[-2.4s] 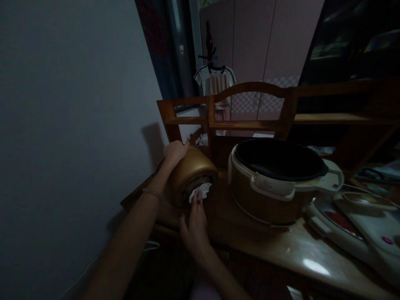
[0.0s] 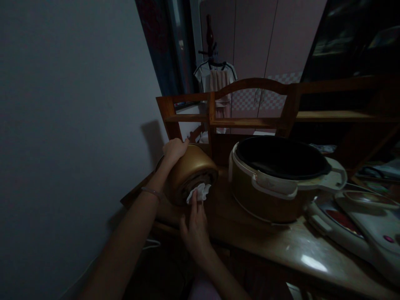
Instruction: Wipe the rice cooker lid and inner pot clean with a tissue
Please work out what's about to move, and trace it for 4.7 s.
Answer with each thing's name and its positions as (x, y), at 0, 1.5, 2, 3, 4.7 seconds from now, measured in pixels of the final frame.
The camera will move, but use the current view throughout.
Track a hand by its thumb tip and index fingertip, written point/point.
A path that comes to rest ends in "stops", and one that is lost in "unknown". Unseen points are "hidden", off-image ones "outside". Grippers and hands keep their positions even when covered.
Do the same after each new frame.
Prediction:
white tissue: (199, 193) (199, 192) (200, 192) (225, 205) hidden
left hand: (188, 139)/(180, 146) (188, 139)/(180, 146) (189, 139)/(181, 146) (192, 147)/(183, 160) (200, 186)/(190, 188)
right hand: (187, 216)/(198, 192) (188, 216)/(198, 191) (190, 217)/(201, 193) (229, 211)/(226, 204) unknown

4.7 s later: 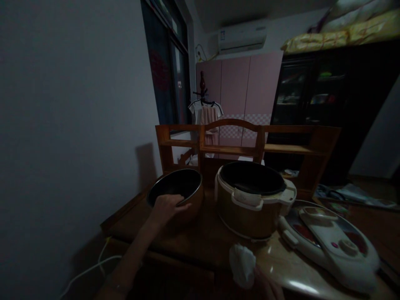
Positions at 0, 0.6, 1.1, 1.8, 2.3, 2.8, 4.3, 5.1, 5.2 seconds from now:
gold inner pot with dark lining: (178, 197) (175, 200) (175, 203) (178, 214) (181, 215) (174, 216) (180, 212) (184, 211) (186, 211)
white tissue: hidden (226, 233) (192, 212) (189, 233) (189, 235) (178, 237) (172, 240) (184, 233) (184, 234)
left hand: (189, 204)/(179, 206) (188, 226)/(188, 226) (183, 234)/(189, 230) (177, 253)/(183, 241) (170, 235)/(149, 225) (158, 235)/(149, 225) (154, 222)/(149, 201) (160, 221)/(158, 198) (162, 220)/(161, 197)

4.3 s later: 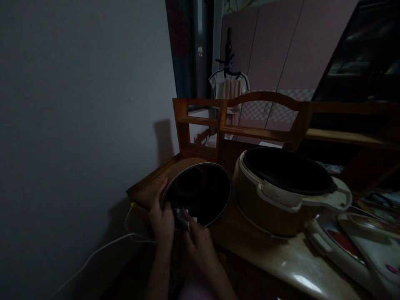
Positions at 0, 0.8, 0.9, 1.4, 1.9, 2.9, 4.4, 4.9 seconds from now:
gold inner pot with dark lining: (196, 195) (200, 196) (202, 195) (198, 192) (195, 192) (194, 189) (188, 188) (189, 187)
white tissue: (186, 219) (199, 215) (199, 215) (193, 217) (183, 217) (181, 213) (191, 210) (195, 207)
left hand: (170, 201)/(165, 180) (175, 201)/(174, 178) (177, 200)/(176, 178) (172, 197)/(169, 178) (169, 197)/(165, 179) (170, 193)/(164, 178) (171, 178)/(177, 162) (174, 176)/(181, 161)
right hand: (188, 233)/(183, 211) (197, 228)/(193, 211) (196, 228)/(193, 212) (188, 231)/(184, 218) (189, 239)/(178, 218) (188, 237)/(174, 214) (186, 226)/(186, 208) (189, 221)/(190, 205)

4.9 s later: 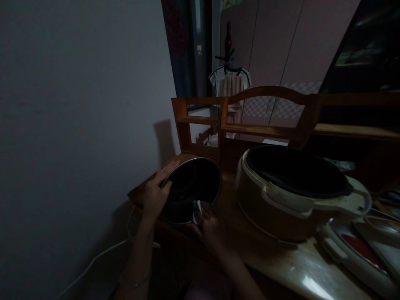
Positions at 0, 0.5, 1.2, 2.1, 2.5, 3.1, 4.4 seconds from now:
gold inner pot with dark lining: (189, 191) (190, 190) (189, 190) (190, 189) (189, 189) (187, 186) (192, 181)
white tissue: (197, 211) (197, 210) (197, 211) (179, 212) (177, 210) (181, 209) (198, 203)
left hand: (173, 179)/(180, 164) (172, 180)/(179, 163) (173, 176)/(178, 163) (175, 174)/(181, 160) (176, 172)/(181, 159) (171, 170)/(175, 155) (182, 160)/(189, 150)
right hand: (191, 226)/(192, 208) (194, 226)/(192, 207) (198, 225)/(192, 208) (177, 230)/(173, 212) (178, 231)/(172, 211) (183, 226)/(176, 209) (199, 215)/(194, 205)

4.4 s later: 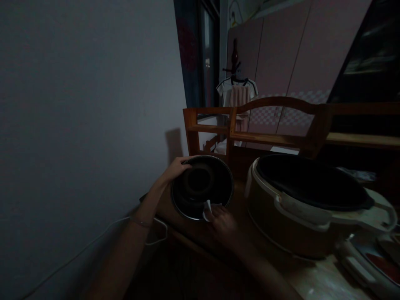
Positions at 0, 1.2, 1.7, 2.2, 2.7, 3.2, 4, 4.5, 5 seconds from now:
gold inner pot with dark lining: (202, 187) (195, 192) (193, 190) (197, 191) (198, 190) (202, 191) (205, 194) stops
white tissue: (208, 210) (189, 215) (189, 212) (189, 212) (195, 212) (207, 212) (206, 214) (191, 213) (192, 214)
left hand: (193, 167)/(200, 157) (200, 167)/(214, 163) (193, 166)/(192, 152) (188, 167)/(191, 159) (190, 164)/(192, 158) (197, 165)/(201, 160) (204, 168)/(209, 163) (206, 169)/(211, 163) (202, 168)/(208, 162)
right hand: (209, 223)/(204, 212) (188, 230)/(186, 220) (189, 225)/(186, 219) (188, 226)/(185, 213) (186, 232)/(191, 215) (202, 230)/(204, 213) (204, 234)/(203, 214) (183, 242)/(187, 211) (186, 243)/(188, 212)

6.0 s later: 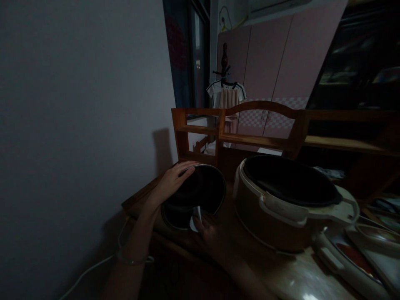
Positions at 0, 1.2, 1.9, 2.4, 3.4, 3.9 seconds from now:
white tissue: (196, 217) (176, 218) (168, 213) (178, 217) (203, 216) (205, 211)
left hand: (194, 170)/(200, 164) (192, 177)/(196, 163) (177, 180)/(186, 167) (179, 177)/(190, 164) (189, 175)/(203, 162) (190, 175)/(204, 162)
right hand: (196, 234)/(192, 215) (176, 234)/(171, 215) (164, 235)/(163, 213) (169, 242)/(173, 221) (197, 233)/(201, 211) (203, 224)/(203, 205)

